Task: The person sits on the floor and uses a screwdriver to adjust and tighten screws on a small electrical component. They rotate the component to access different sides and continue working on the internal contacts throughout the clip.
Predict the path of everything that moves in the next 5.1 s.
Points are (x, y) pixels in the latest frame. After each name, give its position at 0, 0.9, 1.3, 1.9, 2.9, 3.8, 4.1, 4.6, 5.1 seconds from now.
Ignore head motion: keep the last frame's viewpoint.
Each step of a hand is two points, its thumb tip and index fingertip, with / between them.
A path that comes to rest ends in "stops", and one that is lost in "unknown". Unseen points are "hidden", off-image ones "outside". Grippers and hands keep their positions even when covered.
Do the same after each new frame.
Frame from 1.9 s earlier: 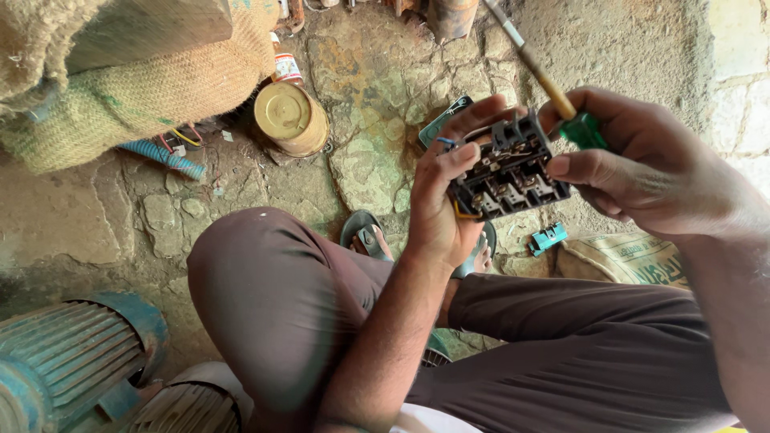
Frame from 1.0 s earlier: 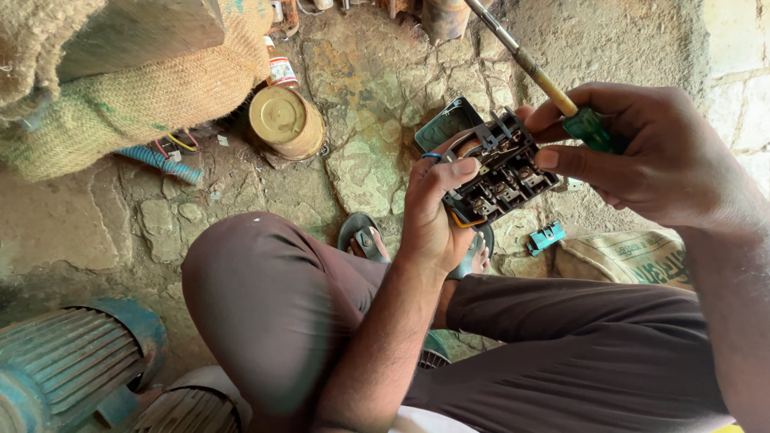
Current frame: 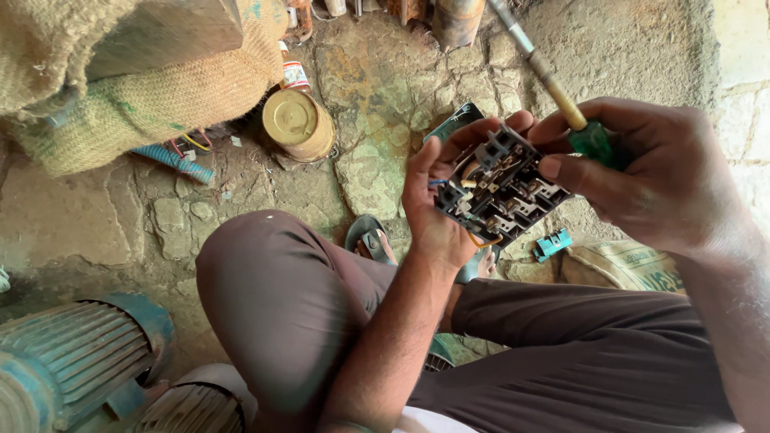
black electrical contactor block: (503, 189) (440, 155) (436, 154) (443, 152) (448, 152) (452, 159) (450, 157) (482, 160) (471, 159)
green-handled screwdriver: (561, 97) (573, 144) (583, 156) (566, 141) (558, 134) (558, 121) (572, 106) (562, 94) (567, 82)
left hand: (427, 142)/(494, 133) (367, 158)/(433, 96) (365, 156)/(425, 94) (370, 152)/(433, 86) (385, 155)/(439, 84) (377, 152)/(447, 93) (378, 150)/(441, 86) (420, 128)/(487, 102) (399, 126)/(481, 118)
right hand: (547, 165)/(539, 136) (579, 188)/(577, 133) (604, 195)/(593, 144) (593, 179)/(590, 144) (591, 164)/(577, 131) (593, 139)/(594, 120) (598, 135)/(611, 109) (547, 146)/(531, 129) (537, 126)/(521, 113)

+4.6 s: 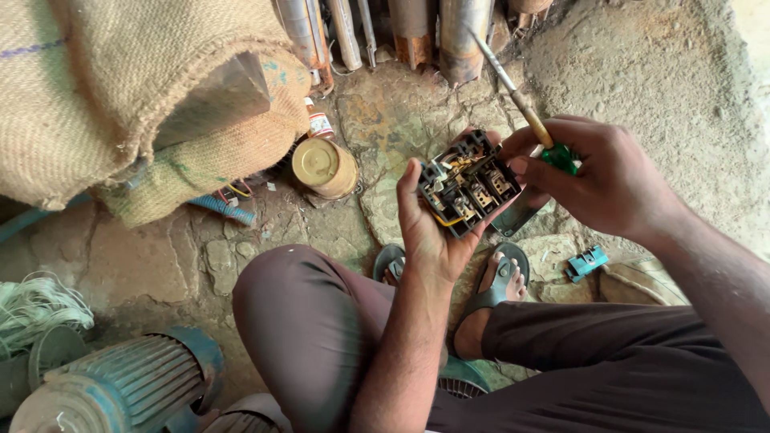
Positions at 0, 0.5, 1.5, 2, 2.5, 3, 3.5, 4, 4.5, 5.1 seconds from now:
black electrical contactor block: (468, 183) (463, 183) (466, 154) (431, 151) (442, 145) (453, 127) (436, 134) (485, 153) (485, 153) (429, 151)
green-handled screwdriver: (532, 118) (541, 106) (550, 95) (506, 123) (512, 102) (533, 97) (511, 116) (517, 118) (518, 114) (504, 121)
left hand: (409, 160)/(470, 131) (394, 159)/(470, 144) (458, 178)/(445, 141) (439, 182)/(409, 134) (429, 167)/(419, 134) (408, 164)/(421, 148) (451, 157)/(429, 131) (465, 178)/(484, 143) (466, 182)/(487, 153) (442, 163)/(421, 143)
right hand: (524, 166)/(511, 151) (517, 148)/(505, 137) (515, 123)/(509, 113) (489, 126)/(471, 126) (480, 130)/(477, 113) (493, 117)/(495, 99) (496, 127)/(480, 120) (511, 123)/(481, 115) (509, 115)/(478, 113) (500, 116)/(472, 118)

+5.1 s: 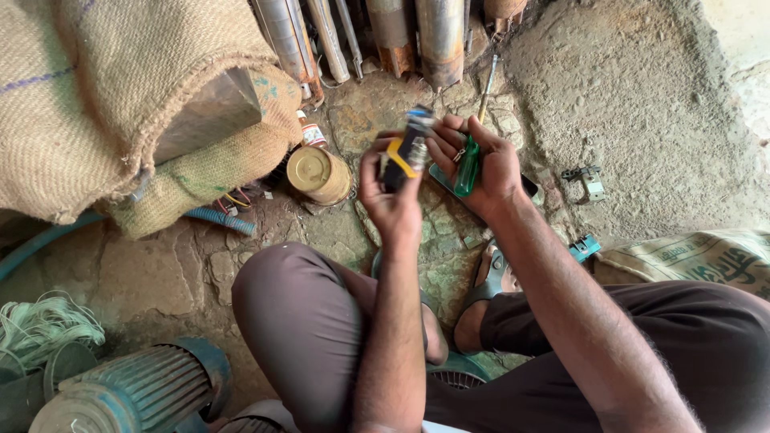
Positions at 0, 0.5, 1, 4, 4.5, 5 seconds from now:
green-handled screwdriver: (479, 120) (495, 111) (490, 74) hidden hidden hidden
left hand: (420, 161)/(398, 143) (404, 164)/(388, 157) (402, 169)/(394, 171) unknown
right hand: (475, 116)/(448, 118) (474, 118)/(466, 124) (464, 100)/(462, 106) unknown

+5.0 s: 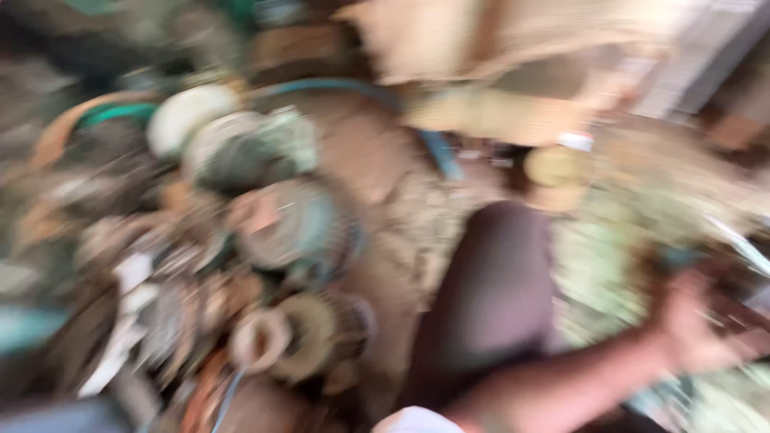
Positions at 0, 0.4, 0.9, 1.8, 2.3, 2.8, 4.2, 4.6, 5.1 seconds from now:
black electrical contactor block: hidden (731, 251) (739, 254) (740, 259) (735, 261) (745, 257) (765, 279) (765, 287) outside
green-handled screwdriver: hidden outside outside outside outside (757, 326) outside outside outside
small metal screw: hidden (695, 305) (710, 309) (712, 319) (705, 322) (700, 319) outside outside outside
left hand: (666, 220)/(728, 224) (694, 250)/(747, 245) (706, 251)/(764, 244) (699, 251)/outside (697, 257)/outside (697, 255)/(765, 259) (752, 297)/outside (755, 305)/(748, 303) outside

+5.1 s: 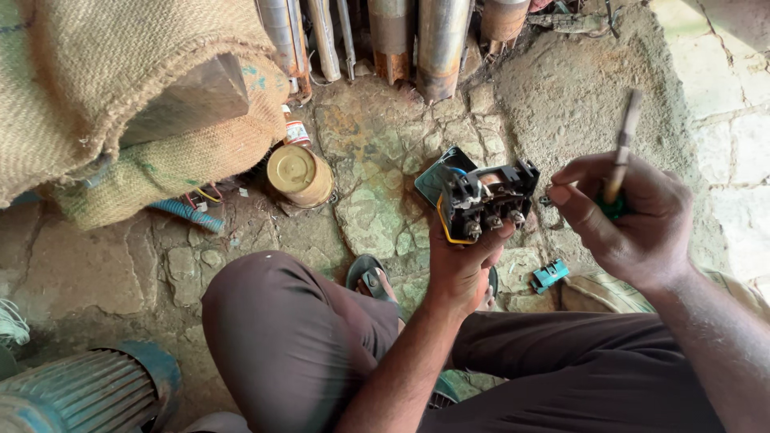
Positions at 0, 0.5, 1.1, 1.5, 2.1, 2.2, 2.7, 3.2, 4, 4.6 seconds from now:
black electrical contactor block: (485, 201) (488, 202) (493, 210) (484, 199) (487, 213) (489, 215) (485, 217) (484, 218) (492, 225) (510, 234)
green-handled screwdriver: (617, 174) (634, 203) (612, 209) (602, 197) (593, 178) (594, 178) (583, 187) (593, 186) (594, 191) (627, 205)
left hand: (509, 231)/(482, 187) (507, 238)/(478, 187) (507, 241)/(477, 192) (493, 232)/(478, 205) (499, 246)/(482, 209) (501, 246)/(484, 209) (497, 247)/(480, 211) (494, 247)/(474, 198) (503, 250)/(482, 206) (517, 249)/(510, 218)
right hand: (565, 189)/(569, 178) (580, 193)/(587, 191) (569, 193)/(576, 192) (557, 190)/(568, 182) (563, 195)/(569, 193) (567, 194)/(571, 193) (561, 203)/(564, 198) (570, 203)/(570, 196) (570, 203)/(573, 198) (598, 212)/(593, 201)

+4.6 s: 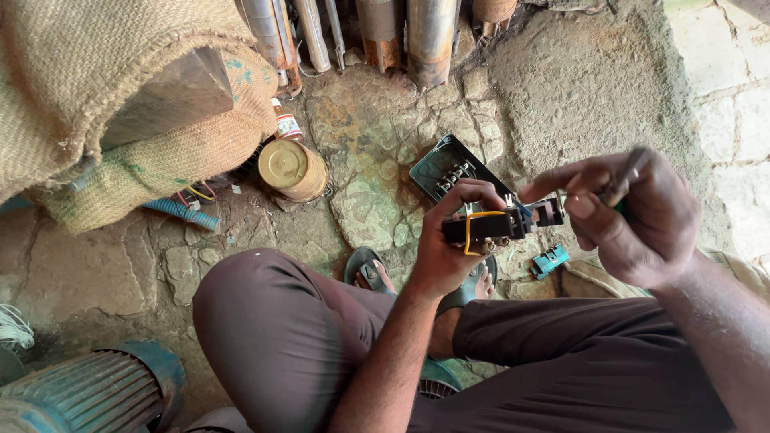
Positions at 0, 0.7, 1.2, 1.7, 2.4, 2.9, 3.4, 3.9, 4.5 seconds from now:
black electrical contactor block: (500, 224) (499, 223) (508, 230) (511, 235) (481, 201) (464, 184) (481, 192) (485, 193) (468, 196)
green-handled screwdriver: (616, 190) (595, 197) (594, 153) (593, 152) (599, 127) (566, 161) (565, 162) (569, 150) (593, 132)
left hand: (509, 239)/(500, 207) (514, 240)/(501, 207) (509, 246)/(508, 215) (509, 249)/(511, 216) (492, 223)/(474, 189) (472, 213)/(452, 197) (484, 228)/(470, 198) (477, 226)/(464, 208) (450, 221)/(459, 214)
right hand: (587, 198)/(582, 187) (573, 198)/(576, 188) (581, 178)/(568, 177) (587, 166)/(580, 170) (590, 152)/(581, 151) (544, 180)/(549, 174) (538, 177)/(551, 167) (545, 177)/(547, 175) (571, 162)/(558, 167)

